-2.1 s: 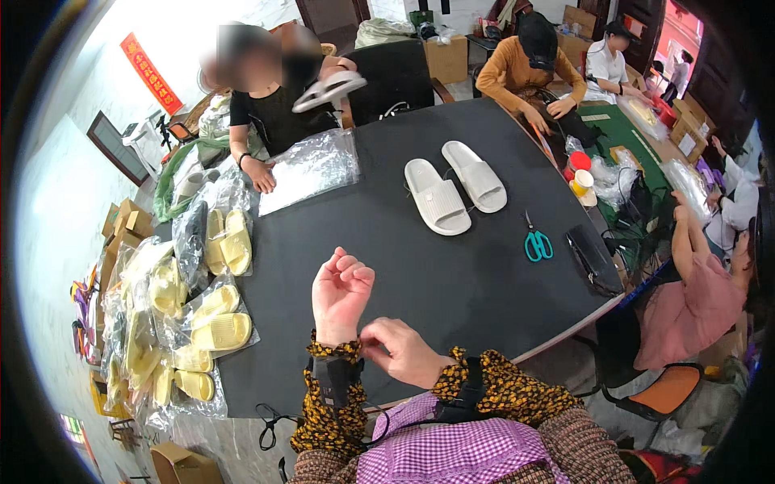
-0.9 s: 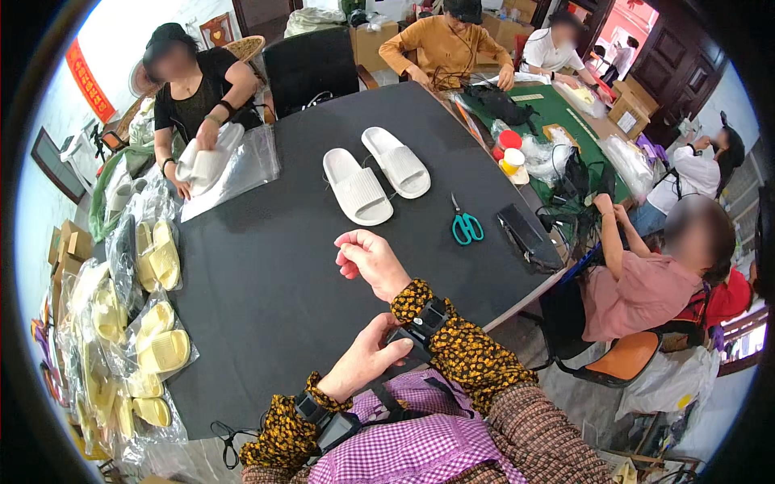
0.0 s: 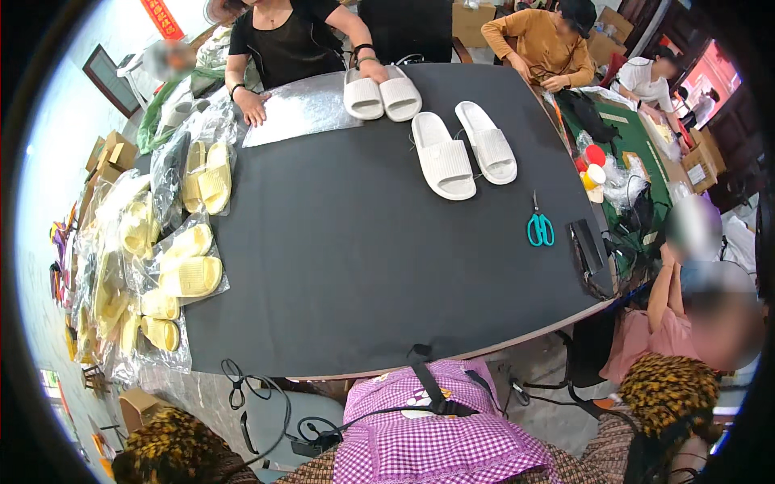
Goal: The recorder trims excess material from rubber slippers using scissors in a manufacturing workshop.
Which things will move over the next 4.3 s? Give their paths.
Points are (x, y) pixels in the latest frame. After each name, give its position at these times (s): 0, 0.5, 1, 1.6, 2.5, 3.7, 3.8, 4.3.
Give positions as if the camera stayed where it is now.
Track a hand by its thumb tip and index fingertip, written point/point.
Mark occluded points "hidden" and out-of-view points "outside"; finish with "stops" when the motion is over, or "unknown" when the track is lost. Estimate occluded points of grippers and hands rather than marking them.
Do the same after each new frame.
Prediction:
black cable: (246, 385) (246, 385) (246, 385) outside outside (265, 417) (327, 334) (340, 329)
left hand: (233, 474)/(240, 459) (295, 461)/(307, 450) (321, 448)/(329, 449) (357, 474)/(364, 468) (305, 483)/(304, 479) (259, 434)/(233, 403) (293, 376)/(259, 344) (301, 360)/(311, 364)
right hand: (583, 430)/(576, 427) (597, 463)/(581, 468) (485, 402)/(476, 406) (505, 379)/(504, 385) (486, 367)/(486, 375) (321, 392)/(323, 398) (330, 358)/(332, 368) (374, 322)/(383, 338)

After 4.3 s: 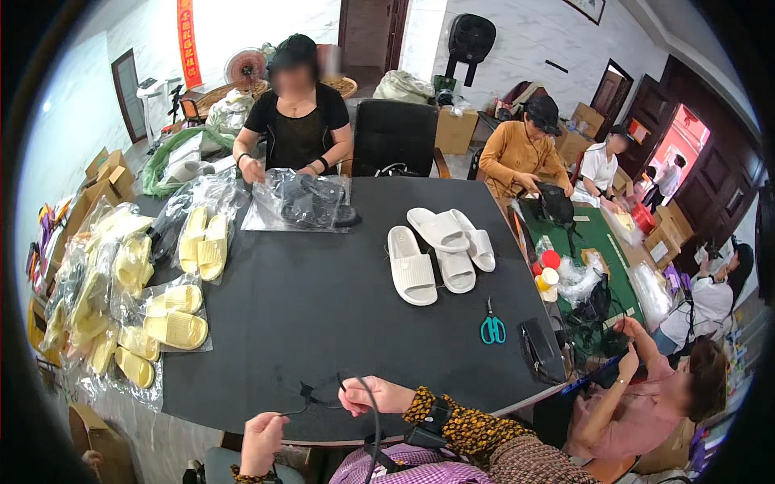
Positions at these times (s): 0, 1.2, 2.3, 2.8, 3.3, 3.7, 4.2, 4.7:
teal-handled scissors: (492, 324) (492, 324) (485, 322) (487, 336) (458, 383) (417, 418) (407, 408) (413, 409)
black cable: (317, 394) (275, 423) hidden outside stops
white rubber slipper: (411, 265) (411, 265) (411, 265) (406, 269) (368, 344) (345, 384) stops
white rubber slipper: (453, 264) (453, 264) (453, 264) (453, 264) (428, 302) (403, 335) stops
left hand: (278, 418)/(287, 423) (286, 439)/(277, 447) (341, 331)/(342, 327) (417, 270)/(409, 259) (387, 328)/(381, 326) (357, 378)/(356, 372) (354, 380)/(358, 372) (354, 367)/(353, 369)
right hand: (346, 391)/(352, 405) (354, 447)/(332, 428) (481, 334)/(492, 323) (487, 349)/(490, 334) (452, 395)/(442, 381) (408, 427)/(406, 413) (397, 414)/(398, 409) (404, 414)/(406, 408)

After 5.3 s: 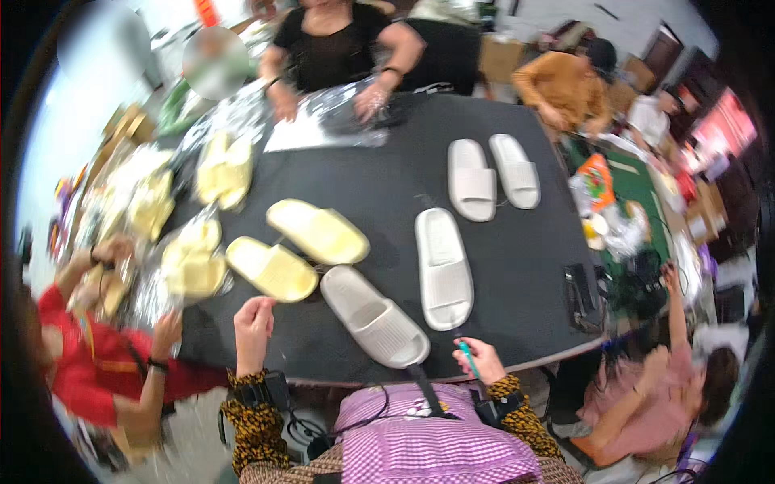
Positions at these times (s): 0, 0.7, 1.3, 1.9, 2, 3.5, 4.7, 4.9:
teal-handled scissors: (465, 352) (436, 354) (462, 356) (463, 353) (463, 351) (490, 362) (523, 334) (509, 341)
white rubber slipper: (443, 269) (443, 269) (443, 269) (443, 269) (443, 269) (457, 266) (470, 298) (475, 298)
left hand: (267, 301)/(275, 304) (268, 430)/(274, 435) (255, 356)/(255, 353) (413, 302)/(415, 272) (415, 298)/(418, 268) (461, 323)/(454, 294) (439, 332)/(451, 319) (438, 328)/(456, 310)
right hand: (456, 354)/(455, 343) (428, 362)/(426, 350) (453, 362)/(453, 350) (457, 355)/(458, 341) (456, 353)/(458, 340) (481, 368)/(503, 349) (510, 335)/(535, 326) (499, 341)/(515, 328)

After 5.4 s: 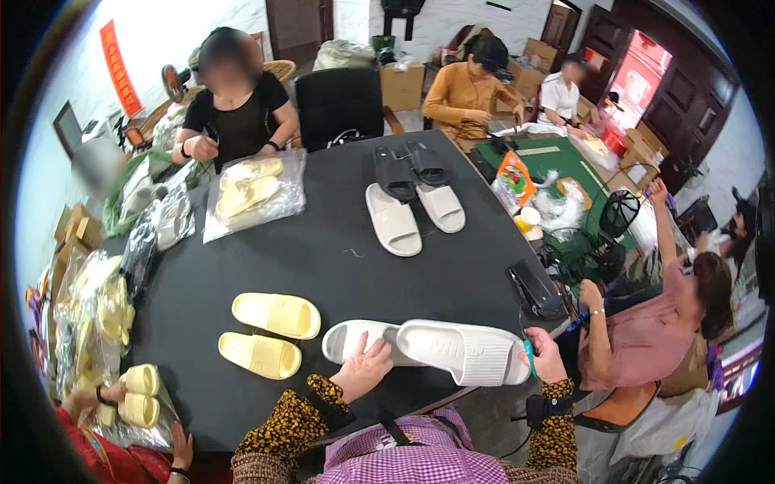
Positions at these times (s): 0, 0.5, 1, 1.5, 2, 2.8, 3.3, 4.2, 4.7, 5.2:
teal-handled scissors: (528, 348) (474, 333) (499, 328) (455, 342) (393, 395) (388, 382) (411, 372) (406, 379) (417, 384) (407, 387)
white rubber slipper: (373, 344) (354, 345) (398, 285) (479, 234) stops
white rubber slipper: (464, 352) (425, 351) (446, 315) (474, 264) stops
yellow rubber slipper: (259, 355) (259, 355) (256, 355) (271, 357) (304, 367) stops
yellow rubber slipper: (276, 315) (276, 315) (271, 315) (281, 321) (324, 338) (326, 338) (326, 338) (326, 338) (334, 336) (327, 333)
left hand: (378, 370)/(384, 361) (354, 353)/(332, 330) (303, 341)/(293, 335) (333, 359)/(328, 355) (341, 389)/(344, 386) (359, 428)/(364, 426) (257, 460)/(258, 463) (252, 407)/(248, 401) (339, 354)/(336, 352) (346, 357)/(346, 340)
right hand: (518, 354)/(525, 332) (470, 347)/(469, 326) (491, 331)/(495, 317) (447, 347)/(450, 333) (391, 404)/(385, 397) (382, 391)/(381, 382) (405, 381)/(405, 372) (399, 388)/(397, 372) (409, 393)/(410, 373) (400, 396)/(404, 374)

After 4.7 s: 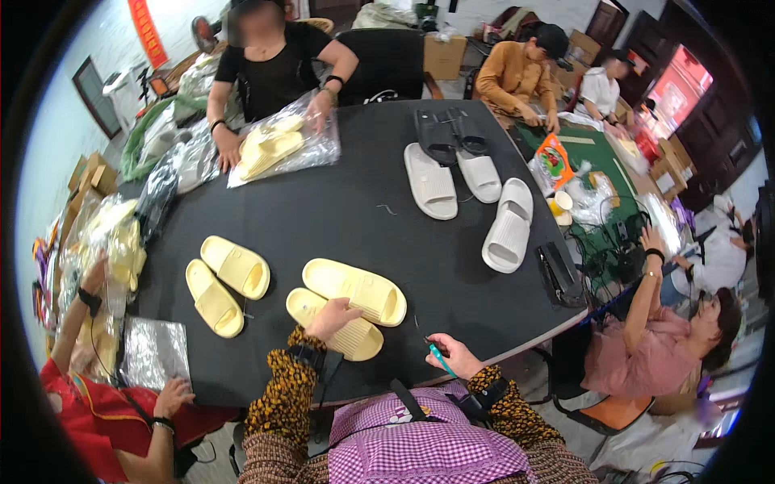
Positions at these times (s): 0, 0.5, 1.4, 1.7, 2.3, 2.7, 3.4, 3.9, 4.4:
teal-handled scissors: (434, 351) (425, 352) (441, 317) (470, 313) (489, 319) (456, 317) (487, 319) (508, 263) (459, 322)
yellow rubber slipper: (337, 327) (337, 327) (337, 327) (368, 344) (362, 317) (363, 317) (377, 283) (493, 167) (493, 169)
yellow rubber slipper: (355, 292) (353, 286) (388, 302) (415, 302) (440, 324) (416, 322) (436, 302) (496, 183) (482, 194)
left hand: (359, 311)/(354, 309) (369, 314)/(370, 296) (385, 336)/(390, 325) (385, 347)/(387, 320) (347, 345)/(343, 303) (347, 344)/(340, 298) (338, 327)/(316, 298) (308, 316)/(289, 295) (217, 300)/(204, 289)
right hand: (426, 359)/(427, 339) (417, 361)/(423, 339) (430, 323)/(447, 305) (457, 317)/(472, 301) (478, 325)/(490, 307) (450, 321)/(459, 303) (477, 318)/(479, 307) (513, 250)/(511, 248) (449, 328)/(455, 315)

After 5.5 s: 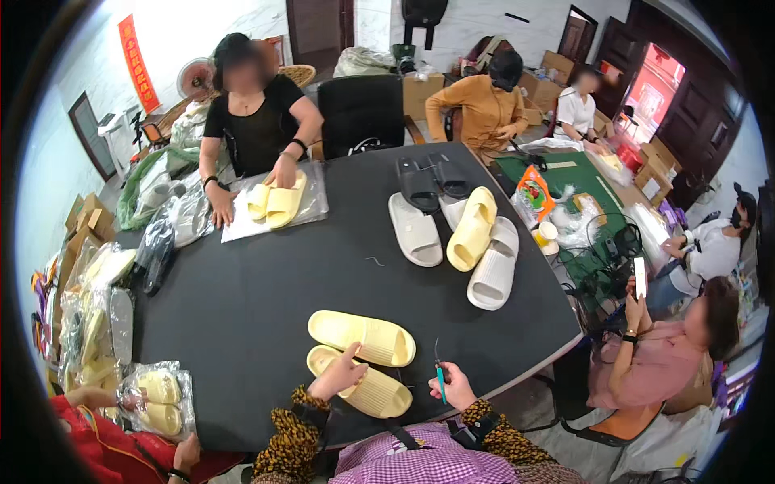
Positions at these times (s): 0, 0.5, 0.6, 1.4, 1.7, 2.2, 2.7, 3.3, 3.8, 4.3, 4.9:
yellow rubber slipper: (361, 338) (363, 337) (363, 337) (363, 337) (363, 337) (363, 337) (363, 337) (363, 337) (363, 337) (373, 346) (388, 343)
left hand: (363, 364)/(356, 345) outside unknown

